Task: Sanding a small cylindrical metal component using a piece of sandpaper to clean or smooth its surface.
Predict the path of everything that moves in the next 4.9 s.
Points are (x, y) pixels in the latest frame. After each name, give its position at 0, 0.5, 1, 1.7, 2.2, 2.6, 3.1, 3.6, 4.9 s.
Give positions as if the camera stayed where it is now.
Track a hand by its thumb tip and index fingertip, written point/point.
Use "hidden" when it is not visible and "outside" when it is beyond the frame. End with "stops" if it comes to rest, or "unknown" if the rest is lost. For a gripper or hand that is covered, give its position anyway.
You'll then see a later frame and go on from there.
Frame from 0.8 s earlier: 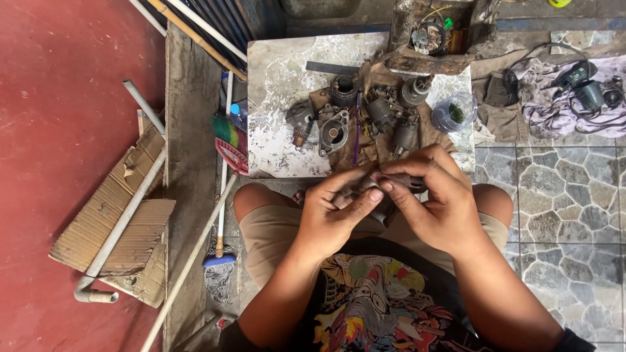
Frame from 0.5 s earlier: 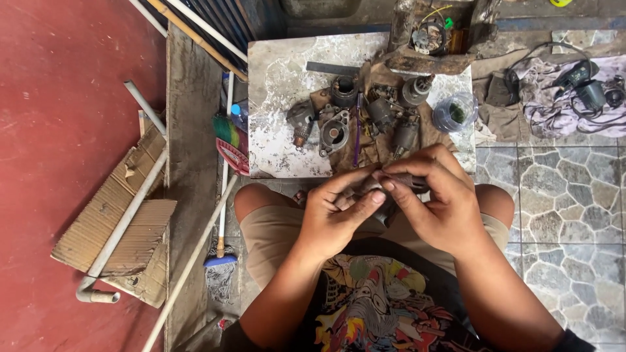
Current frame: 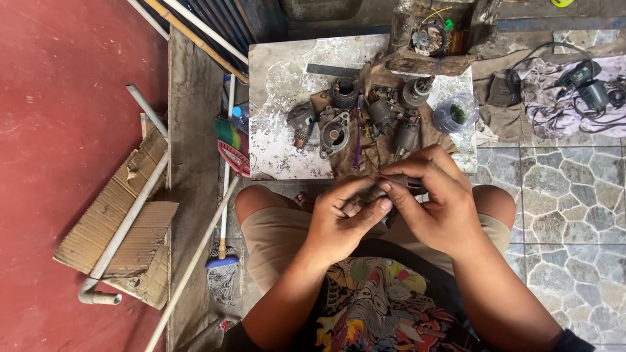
small cylindrical metal component: (368, 198) (355, 170) (354, 169) (365, 196) (359, 195) (366, 196) (366, 196) (352, 185) (366, 179)
reddish-brown sandpaper piece: (396, 182) (430, 174) (420, 169) (392, 187) (399, 202) (398, 206) (403, 208) (411, 183) (402, 182)
left hand: (388, 206)/(383, 181) (340, 172)/(360, 158) (344, 179)/(360, 153) (371, 206)/(366, 182) (358, 202)/(353, 182) (363, 203)/(359, 185) (364, 202)/(360, 184) (351, 196)/(356, 173) (352, 170)/(359, 164)
right hand: (386, 178)/(384, 170) (418, 170)/(424, 160) (416, 171)/(424, 151) (383, 195)/(387, 176) (386, 211)/(394, 191) (385, 208)/(387, 195) (386, 210)/(382, 197) (400, 196)/(410, 174) (389, 189)/(401, 157)

